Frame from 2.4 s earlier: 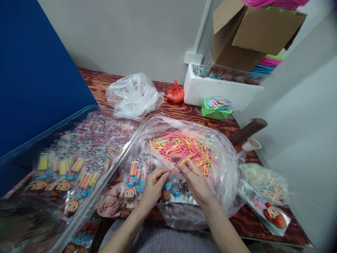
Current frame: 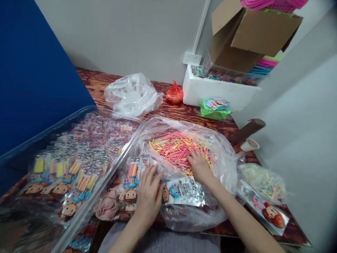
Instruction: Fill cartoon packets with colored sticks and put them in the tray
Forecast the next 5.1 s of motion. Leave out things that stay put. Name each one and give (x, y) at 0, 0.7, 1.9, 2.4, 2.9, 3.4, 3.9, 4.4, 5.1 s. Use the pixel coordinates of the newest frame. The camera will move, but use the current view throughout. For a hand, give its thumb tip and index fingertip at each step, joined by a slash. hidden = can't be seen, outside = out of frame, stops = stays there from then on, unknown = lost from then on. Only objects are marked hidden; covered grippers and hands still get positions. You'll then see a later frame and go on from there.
cartoon doll packet: (182, 192) (182, 192) (182, 192) (182, 192) (186, 192) (184, 191) (178, 190) (169, 184) (168, 188)
bunch of colored sticks: hidden hidden (193, 160) (194, 166) (194, 174) (197, 176) (198, 177) (196, 176) (193, 164)
left hand: (161, 183)/(165, 172) (162, 183)/(166, 175) (183, 171)/(181, 158) (197, 187)/(199, 167) (183, 190)/(184, 182) (177, 178)/(181, 177) (171, 176)/(174, 179) (165, 167)/(170, 166) (166, 177)/(171, 178)
right hand: (191, 161)/(188, 161) (190, 158)/(188, 161) (188, 159)/(189, 161) (188, 171)/(184, 170) (192, 172)/(187, 174) (194, 175)/(187, 176) (194, 176)/(187, 176) (192, 175)/(186, 175) (198, 158)/(196, 158)

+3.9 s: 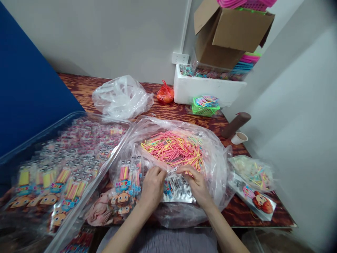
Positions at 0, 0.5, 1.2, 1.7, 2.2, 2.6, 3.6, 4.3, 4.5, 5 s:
cartoon doll packet: (170, 188) (160, 182) (158, 187) (155, 188) (149, 192) (126, 190) (123, 186) stops
bunch of colored sticks: (186, 173) (185, 173) (182, 161) (166, 167) (154, 182) (127, 177) (125, 175) stops
bunch of colored sticks: hidden hidden hidden hidden hidden hidden hidden (190, 149) (186, 161) (185, 162)
left hand: (163, 175)/(166, 177) (156, 166)/(161, 165) (156, 177)/(161, 177) (157, 178)/(162, 178) (152, 180)/(153, 175) (124, 177)/(124, 176) (128, 178)/(121, 164) (156, 171)/(156, 160) (165, 174)/(166, 163) (181, 174)/(182, 159)
right hand: (184, 172)/(177, 174) (182, 171)/(176, 173) (185, 155)/(184, 155) (166, 163)/(162, 163) (152, 185)/(147, 176) (191, 166)/(188, 165) (184, 154)/(186, 158) (184, 155)/(185, 155) (181, 161)/(183, 162) (182, 163)/(182, 166)

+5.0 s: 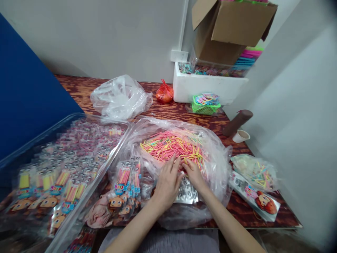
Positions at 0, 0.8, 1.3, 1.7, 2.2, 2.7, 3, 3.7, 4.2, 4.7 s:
cartoon doll packet: (183, 192) (177, 192) (175, 189) (170, 187) (162, 186) (159, 184) (156, 185) (153, 190) (153, 192) (143, 193)
bunch of colored sticks: (185, 162) (190, 170) (190, 169) (190, 172) (188, 174) (186, 174) (185, 168) (168, 160) (168, 165) (154, 178)
left hand: (181, 175)/(182, 160) (170, 181)/(173, 181) (166, 178)/(172, 174) (160, 177)/(166, 175) (155, 173)/(158, 173) (153, 174)/(156, 174) (153, 175)/(157, 175) (155, 177)/(159, 179) (154, 179)/(159, 180) (149, 179)/(152, 178)
right hand: (182, 163)/(182, 166) (187, 168)/(182, 169) (188, 167)/(183, 168) (186, 170)/(180, 170) (184, 172)/(179, 172) (181, 173)/(176, 173) (182, 167)/(179, 168) (168, 155)/(166, 157) (165, 161)/(162, 162) (157, 171)/(158, 158)

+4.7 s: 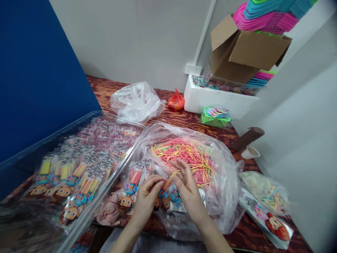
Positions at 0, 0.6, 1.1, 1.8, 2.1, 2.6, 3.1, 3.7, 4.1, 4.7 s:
cartoon doll packet: (162, 193) (134, 185) stops
bunch of colored sticks: (169, 181) (136, 176) stops
bunch of colored sticks: hidden hidden hidden hidden hidden hidden (181, 150) (192, 158) (197, 170) (196, 175)
left hand: (163, 182)/(166, 181) (137, 177)/(135, 173) (135, 177)/(130, 168) (135, 177)/(130, 168) (137, 176)/(130, 166) (137, 182)/(130, 169) (143, 185)/(139, 171) (150, 185)/(149, 172) (156, 183)/(156, 171) (196, 186)/(197, 170)
right hand: (174, 174)/(175, 163) (183, 165)/(182, 167) (177, 162)/(178, 163) (175, 164)/(174, 162) (176, 165)/(174, 163) (176, 167)/(174, 165) (178, 154)/(177, 156) (187, 160)/(185, 158) (193, 168)/(191, 169) (192, 173)/(189, 174)

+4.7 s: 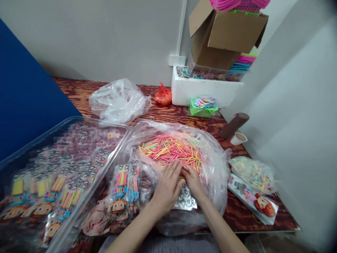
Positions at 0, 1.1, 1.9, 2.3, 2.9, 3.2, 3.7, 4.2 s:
cartoon doll packet: (182, 197) (175, 193) (160, 193) (158, 192) (137, 200) (133, 201) (134, 194) (137, 199)
bunch of colored sticks: (184, 170) (185, 176) (173, 161) (159, 173) (123, 199) (121, 200) (118, 190) (120, 205)
left hand: (183, 182)/(184, 165) (166, 184)/(172, 178) (159, 179)/(164, 180) (153, 180)/(158, 180) (121, 199)/(124, 199) (119, 203)/(120, 199) (112, 217)/(116, 216) (119, 215)/(122, 214)
right hand: (180, 169)/(178, 169) (181, 174)/(175, 171) (176, 154)/(171, 154) (160, 166)/(158, 160) (124, 192)/(119, 199) (126, 173)/(126, 175) (126, 181)/(130, 184) (119, 197)/(122, 199)

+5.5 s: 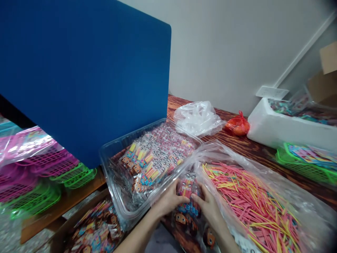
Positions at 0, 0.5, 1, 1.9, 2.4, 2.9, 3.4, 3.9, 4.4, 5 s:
stack of filled cartoon packets: (187, 201) (190, 200) (158, 178) (128, 161) (130, 158) (133, 156) stops
stack of empty cartoon packets: (235, 241) (235, 241) (235, 241) (235, 241) (235, 241) (240, 251) (228, 249) (231, 249) outside outside
left hand: (189, 201)/(186, 185) (194, 206)/(190, 181) (161, 188)/(159, 160) (128, 157)/(123, 155) unknown
right hand: (190, 192)/(192, 182) (191, 197)/(195, 183) (178, 200)/(175, 173) (154, 191)/(151, 183) (152, 190)/(152, 181) (225, 222)/(218, 214) (260, 252)/outside (255, 244)/(255, 244) (262, 248)/(258, 249) (255, 243)/(257, 229)

